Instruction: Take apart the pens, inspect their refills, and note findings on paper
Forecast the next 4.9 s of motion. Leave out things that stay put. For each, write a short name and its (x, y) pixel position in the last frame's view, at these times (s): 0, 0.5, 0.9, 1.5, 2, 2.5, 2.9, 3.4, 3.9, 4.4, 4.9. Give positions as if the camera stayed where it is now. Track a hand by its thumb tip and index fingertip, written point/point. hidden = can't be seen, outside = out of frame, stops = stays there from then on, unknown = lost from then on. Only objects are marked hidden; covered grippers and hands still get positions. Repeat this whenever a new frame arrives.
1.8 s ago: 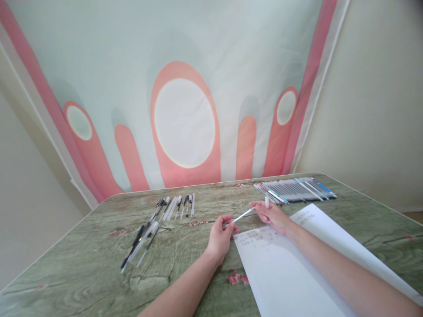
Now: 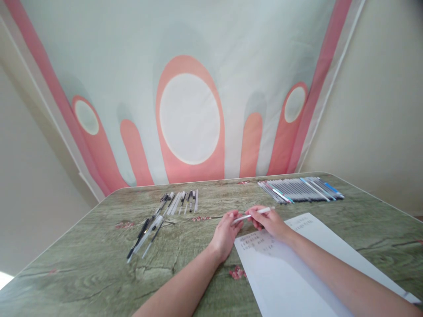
left hand: (233, 215)/(237, 213) (237, 219)/(238, 210) (239, 219)/(237, 209) (233, 215)/(237, 210) (238, 218)/(237, 213) (242, 222)/(241, 218) (245, 224)/(243, 220) (241, 221)/(238, 217) (243, 223)/(241, 219) (239, 220)/(237, 215) (242, 223)/(241, 218)
right hand: (252, 213)/(247, 215) (252, 216)/(247, 217) (252, 218)/(248, 218) (253, 214)/(248, 212) (252, 213)/(248, 213) (251, 210)/(250, 217) (251, 208)/(252, 221) (256, 206)/(252, 205) (254, 207)/(257, 211) (250, 214)/(248, 211) (249, 211)/(249, 215)

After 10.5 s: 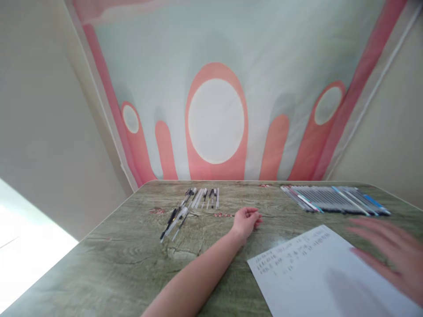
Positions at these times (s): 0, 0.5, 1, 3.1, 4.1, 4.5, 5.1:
clear pen with dark end: (217, 198) (217, 198) (217, 198) (233, 195) (235, 186) (240, 185) (240, 183)
black ink refill: hidden hidden hidden hidden (223, 198) (232, 199) (233, 198)
left hand: (259, 213)/(257, 211) (224, 190)/(223, 189) (204, 191)/(203, 190) unknown

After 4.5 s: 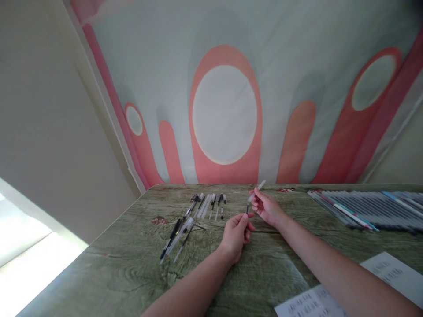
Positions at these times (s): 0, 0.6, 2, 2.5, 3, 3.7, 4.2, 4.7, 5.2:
clear pen with dark end: (256, 191) (256, 189) (239, 208) (241, 210) (241, 209) (237, 209) (238, 212) stops
sheet of paper with notes: (370, 295) (370, 295) (370, 295) (343, 267) (363, 275) (405, 290) outside stops
left hand: (248, 215)/(253, 216) (249, 216)/(255, 218) (238, 213)/(244, 222) (236, 211)/(246, 224) (238, 211)/(247, 223) (243, 217)/(243, 211) (247, 220)/(242, 214) (247, 219)/(244, 214) (247, 215)/(249, 215)
right hand: (256, 190)/(252, 193) (257, 189)/(253, 194) (236, 207)/(230, 199) (229, 212)/(223, 204) unknown

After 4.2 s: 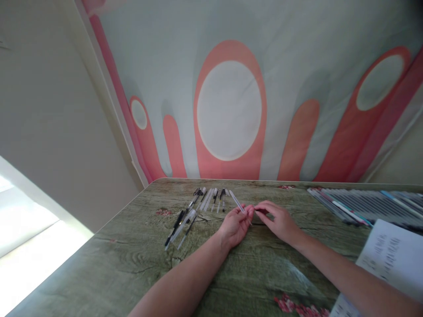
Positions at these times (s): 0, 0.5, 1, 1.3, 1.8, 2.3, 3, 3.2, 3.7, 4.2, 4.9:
left hand: (247, 212)/(243, 206) (247, 211)/(244, 206) (248, 207)/(250, 207) (251, 208)/(252, 207) (252, 210)/(255, 207) (253, 210)/(259, 206) stops
right hand: (260, 214)/(254, 211) (258, 224)/(253, 223) (261, 217)/(257, 214) (260, 219)/(257, 216) (259, 218)/(257, 217) (259, 217)/(256, 214) (261, 214)/(255, 210) (261, 215)/(255, 210) (259, 213)/(257, 219) (257, 216)/(256, 220) (257, 216)/(254, 212)

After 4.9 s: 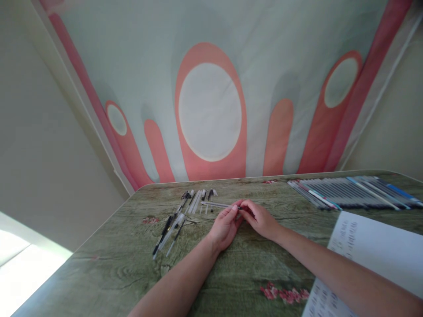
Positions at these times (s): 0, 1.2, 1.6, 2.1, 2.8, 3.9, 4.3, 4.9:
clear pen with dark end: (220, 205) (221, 202) (221, 203) (224, 203) (228, 202) (258, 184) (291, 184) (343, 217)
sheet of paper with notes: (370, 269) (370, 269) (370, 269) (370, 269) (370, 269) (355, 281) (353, 283) (359, 287)
left hand: (236, 208)/(242, 202) (235, 208)/(242, 203) (237, 208)/(243, 204) (229, 203)/(232, 202) (231, 202)/(237, 203) unknown
right hand: (242, 213)/(239, 210) (240, 215)/(238, 212) (241, 214)/(238, 216) (244, 208)/(247, 219) (249, 200)/(243, 205) (252, 178)/(249, 176) (276, 179)/(267, 178) (316, 216)/(312, 217)

